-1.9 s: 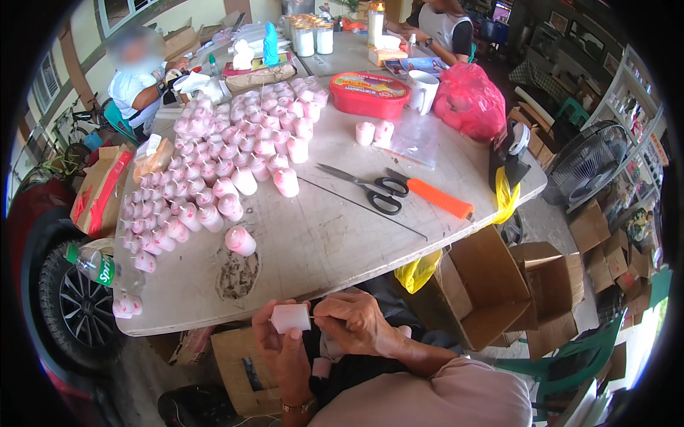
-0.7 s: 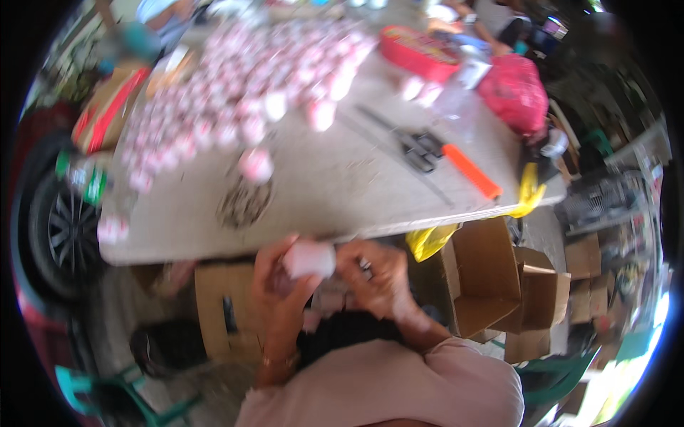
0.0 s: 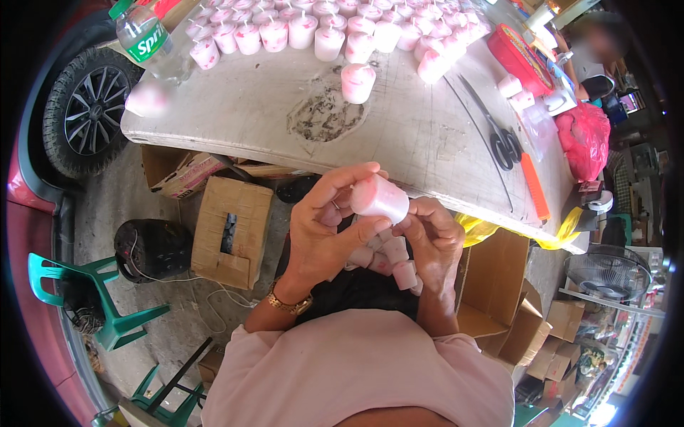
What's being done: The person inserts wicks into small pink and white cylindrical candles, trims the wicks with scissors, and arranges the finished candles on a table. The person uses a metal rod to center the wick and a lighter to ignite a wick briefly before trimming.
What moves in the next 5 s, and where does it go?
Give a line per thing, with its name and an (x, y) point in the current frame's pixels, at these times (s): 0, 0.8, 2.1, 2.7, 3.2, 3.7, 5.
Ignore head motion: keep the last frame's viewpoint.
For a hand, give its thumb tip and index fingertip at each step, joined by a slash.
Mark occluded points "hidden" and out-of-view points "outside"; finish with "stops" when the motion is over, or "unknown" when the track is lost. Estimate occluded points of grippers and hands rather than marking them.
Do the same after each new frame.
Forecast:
small pink and white candle: (379, 200) (387, 213) (385, 241) (399, 246) (397, 238) (396, 241) hidden
white string wick: hidden hidden hidden (390, 237) (386, 232) hidden (422, 226)
left hand: (385, 227)/(371, 166) (369, 218)/(379, 181) (361, 225)/(371, 222) (380, 224)/(383, 224) (376, 226)/(383, 219) (367, 232)/(367, 234) (402, 206)/(423, 188)
right hand: (396, 218)/(396, 211) (396, 233)/(407, 196) (380, 249)/(388, 213) (386, 261)/(396, 227) (385, 259)/(401, 220) (386, 254)/(401, 222) (429, 247)/(420, 243)

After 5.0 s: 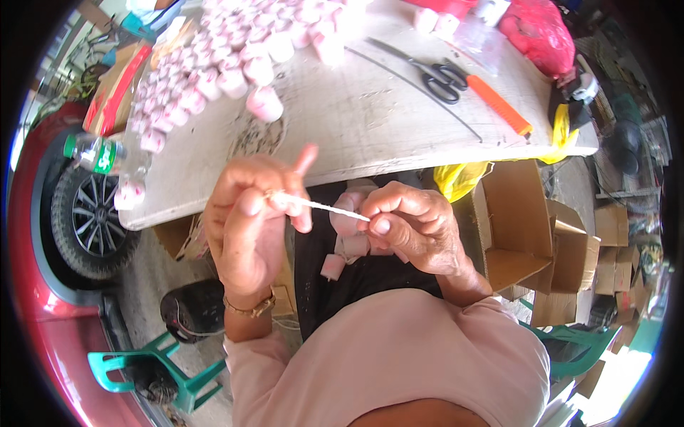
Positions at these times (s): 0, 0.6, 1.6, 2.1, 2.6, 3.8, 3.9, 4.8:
white string wick: (329, 208) (372, 221) (370, 206) (379, 193) (379, 187) (338, 173) (334, 171) hidden
yellow plastic bag: (457, 179) (457, 179) (457, 179) (457, 179) (457, 179) (457, 179) (457, 179) (439, 177)
left hand: (255, 209)/(283, 182) (356, 210)/(365, 203) (388, 206)/(390, 204) (370, 205)/(376, 199) (365, 202)/(374, 196) (333, 182)/(339, 189) (328, 180)/(335, 187) (430, 202)/(425, 195)
right hand: (370, 221)/(363, 220) (397, 229)/(397, 235) (391, 191)/(396, 183) (391, 179)/(398, 174) (418, 158)/(419, 149) outside/(573, 1) (584, 8)/(590, 11) (472, 191)/(476, 176)

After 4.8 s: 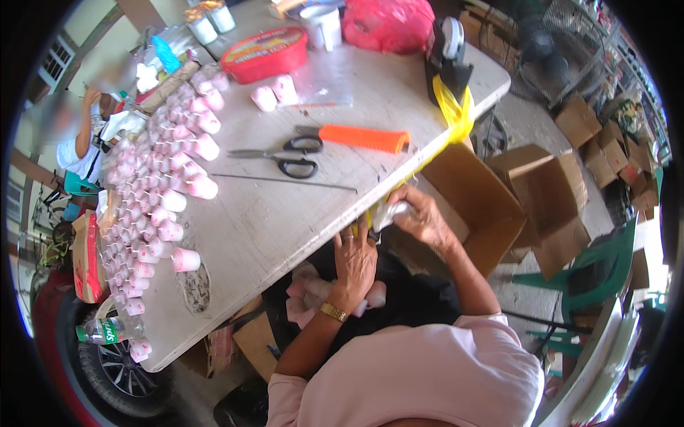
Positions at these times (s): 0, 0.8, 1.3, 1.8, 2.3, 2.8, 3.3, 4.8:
white string wick: hidden hidden (388, 265) (295, 255) (292, 262) (287, 253) (276, 251) (264, 255)
black-handled scissors: (278, 155) (278, 155) (278, 155) (281, 150) (280, 152) (278, 153) (290, 145) (305, 257)
yellow plastic bag: (366, 221) (397, 207) (373, 227) stops
left hand: (371, 246)/(364, 241) (389, 264)/(386, 262) (365, 282)/(368, 277) (297, 280)/(309, 275) (293, 280)/(306, 274) (288, 273)/(304, 268) (281, 272)/(296, 268) (268, 265)/(272, 265)
right hand: (397, 219)/(393, 203) (425, 163)/(425, 157) (383, 189)/(378, 171) (312, 147)/(300, 137) (301, 152)/(296, 145) (303, 145)/(291, 139) (317, 127)/(297, 128) (344, 275)/(313, 245)

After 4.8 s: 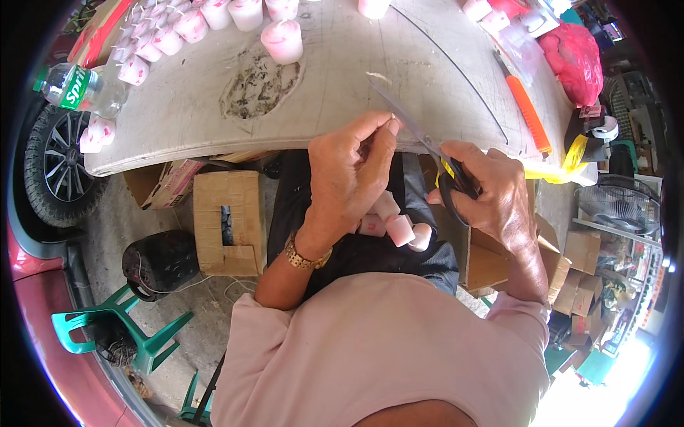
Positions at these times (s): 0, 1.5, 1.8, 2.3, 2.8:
white string wick: (393, 115) (389, 216) (390, 221) (395, 211) hidden
black-handled scissors: (436, 154) (448, 52) stops
yellow plastic bag: (534, 174) (459, 176) (467, 181) (460, 180) (477, 175)
left hand: (390, 128)/(390, 131) (377, 200)/(384, 196) (383, 206)/(388, 203) (392, 203)/(399, 199) (412, 210)/(420, 202)
right hand: (442, 199)/(447, 150) (507, 178)/(505, 168) (512, 174)/(513, 160) (513, 171)/(510, 166) (460, 201)/(456, 185)

